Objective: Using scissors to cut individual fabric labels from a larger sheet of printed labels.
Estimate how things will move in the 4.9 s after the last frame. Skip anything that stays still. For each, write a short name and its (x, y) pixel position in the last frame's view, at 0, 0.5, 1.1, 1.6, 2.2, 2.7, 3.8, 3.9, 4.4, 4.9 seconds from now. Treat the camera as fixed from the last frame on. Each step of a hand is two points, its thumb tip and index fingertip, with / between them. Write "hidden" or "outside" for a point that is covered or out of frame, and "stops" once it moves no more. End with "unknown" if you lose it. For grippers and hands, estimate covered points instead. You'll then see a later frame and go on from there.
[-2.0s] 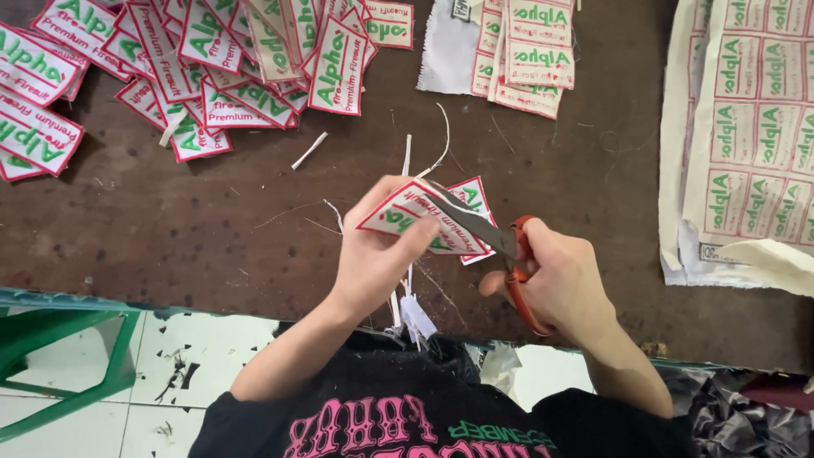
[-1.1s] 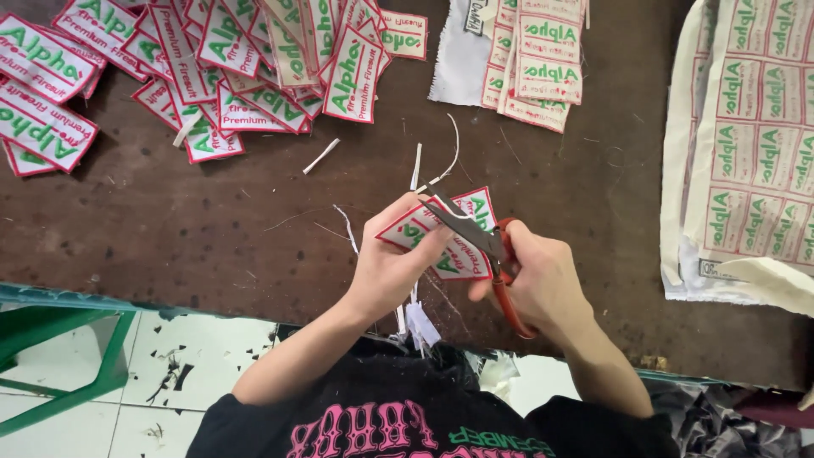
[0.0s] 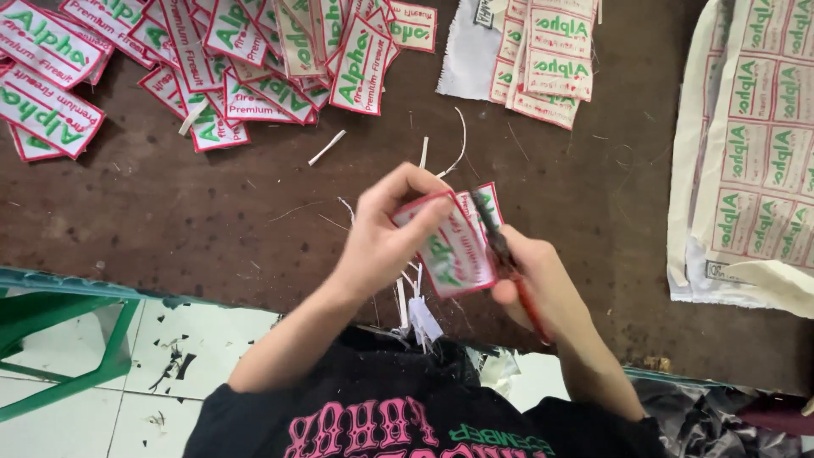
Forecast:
red-handled scissors: (504, 254) (590, 354) (553, 339) (554, 329) (527, 283) (520, 272) (520, 273) (517, 266) (519, 262) (518, 259)
red-bordered Alpha fabric label: (450, 244) (386, 154) (308, 45) stops
red-bordered Alpha fabric label: (482, 212) (482, 212) (485, 236) (473, 160) (450, 178) (445, 172) (438, 193) (432, 198) (426, 204) (429, 212)
left hand: (447, 202)/(445, 195) (437, 109)/(428, 85) (456, 246)/(472, 190) (467, 158)/(457, 195) (476, 216)/(478, 220) (477, 215)/(480, 211) (477, 224)/(482, 230) (477, 230)/(481, 240) (455, 233)/(459, 207) (468, 233)/(473, 214)
right hand: (503, 303)/(509, 274) (647, 347)/(571, 397) (602, 329)/(550, 384) (599, 351)/(506, 359) (528, 328)/(513, 305) (530, 320)/(509, 301) (508, 329)/(513, 287) (497, 329)/(518, 283) (479, 317)/(532, 281) (478, 318)/(528, 278)

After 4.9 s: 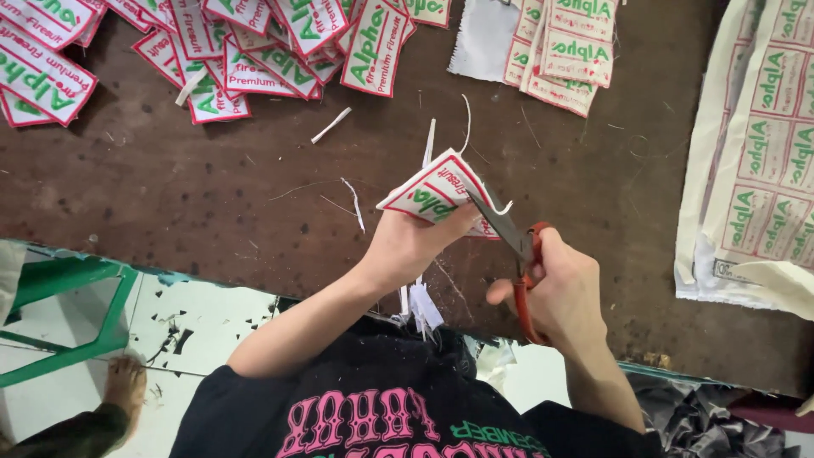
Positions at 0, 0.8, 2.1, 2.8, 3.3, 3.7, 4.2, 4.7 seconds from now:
red-handled scissors: (521, 248) (519, 243) (505, 239) (502, 230) (502, 234) (506, 237) (534, 230) (536, 259)
red-bordered Alpha fabric label: (435, 195) (448, 205) (445, 209) (453, 214) (463, 214) (464, 212) (461, 218) (442, 224)
left hand: (473, 219)/(479, 200) (470, 208)/(474, 193) (452, 190)/(443, 195) (470, 202)/(454, 205) (484, 208)/(471, 210) (485, 196)/(481, 189) (483, 196)/(481, 186) (464, 209)/(474, 211)
right hand: (479, 307)/(531, 267) (473, 298)/(531, 260) (464, 280)/(520, 253) (461, 276)/(512, 246) (468, 284)/(502, 251) (499, 288)/(493, 251) (548, 279)/(508, 271) (509, 323)/(556, 276)

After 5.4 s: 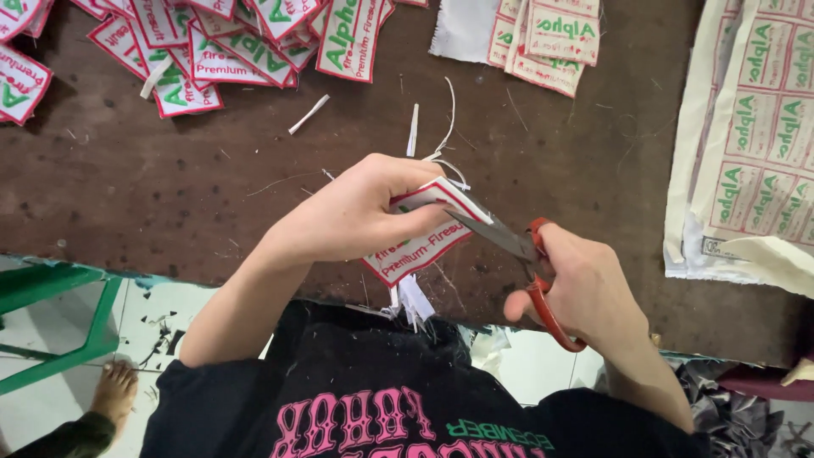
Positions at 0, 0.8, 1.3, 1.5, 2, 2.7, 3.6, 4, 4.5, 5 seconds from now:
red-handled scissors: (528, 254) (518, 248) (520, 245) (519, 249) (516, 250) (510, 255) (550, 246) (541, 266) (541, 261) (534, 263)
red-bordered Alpha fabric label: (422, 235) (411, 224) (428, 230) (437, 243) (451, 261) (449, 274) (462, 224) (427, 197) (435, 209) (431, 210)
left hand: (444, 210)/(463, 217) (438, 202)/(454, 212) (450, 204)/(452, 221) (458, 208)/(454, 228) (483, 230)/(454, 249) (485, 233)/(451, 256) (478, 286)/(490, 236) (465, 217)/(479, 207) (474, 228)/(485, 227) (471, 224)/(482, 236)
right hand: (504, 326)/(547, 271) (496, 319)/(541, 275) (488, 317)/(534, 270) (488, 322)/(535, 272) (488, 327)/(531, 271) (492, 324)/(528, 278) (476, 238)/(478, 233) (493, 304)/(546, 267) (503, 291)/(567, 273) (517, 290)/(566, 277)

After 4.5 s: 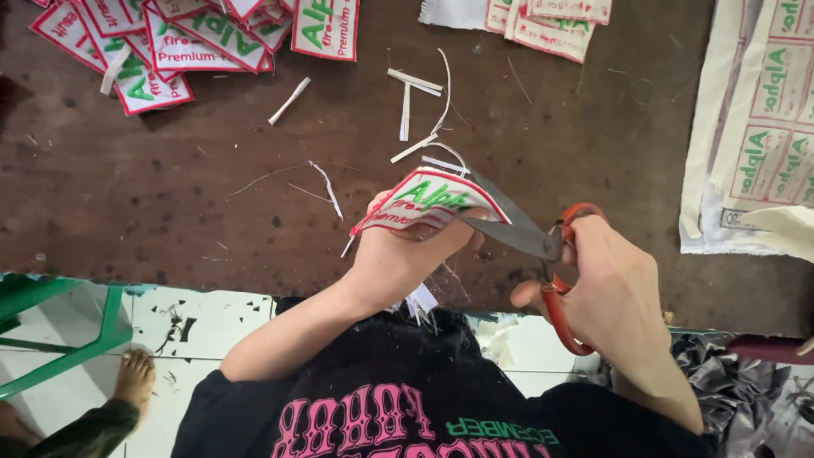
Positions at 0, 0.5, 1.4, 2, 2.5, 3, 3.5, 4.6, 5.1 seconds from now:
red-handled scissors: (547, 248) (540, 249) (538, 228) (525, 243) (530, 245) (521, 242) (512, 240) (501, 231) (515, 230)
red-bordered Alpha fabric label: (430, 204) (426, 205) (430, 191) (460, 218) (471, 234) (470, 239) (465, 247) (458, 250) (425, 202)
left hand: (473, 223)/(485, 222) (470, 218)/(482, 230) (480, 219)/(484, 217) (446, 185)/(453, 182) (457, 203)/(464, 197) (448, 208)/(456, 206) (441, 212)/(451, 210) (440, 214)/(448, 214) (400, 163)/(404, 164)
right hand: (507, 281)/(575, 261) (522, 278)/(574, 263) (486, 253)/(508, 240) (491, 288)/(534, 241) (489, 283)/(552, 248) (489, 275)/(540, 247) (480, 273)/(537, 248) (462, 273)/(520, 247) (475, 286)/(528, 250)

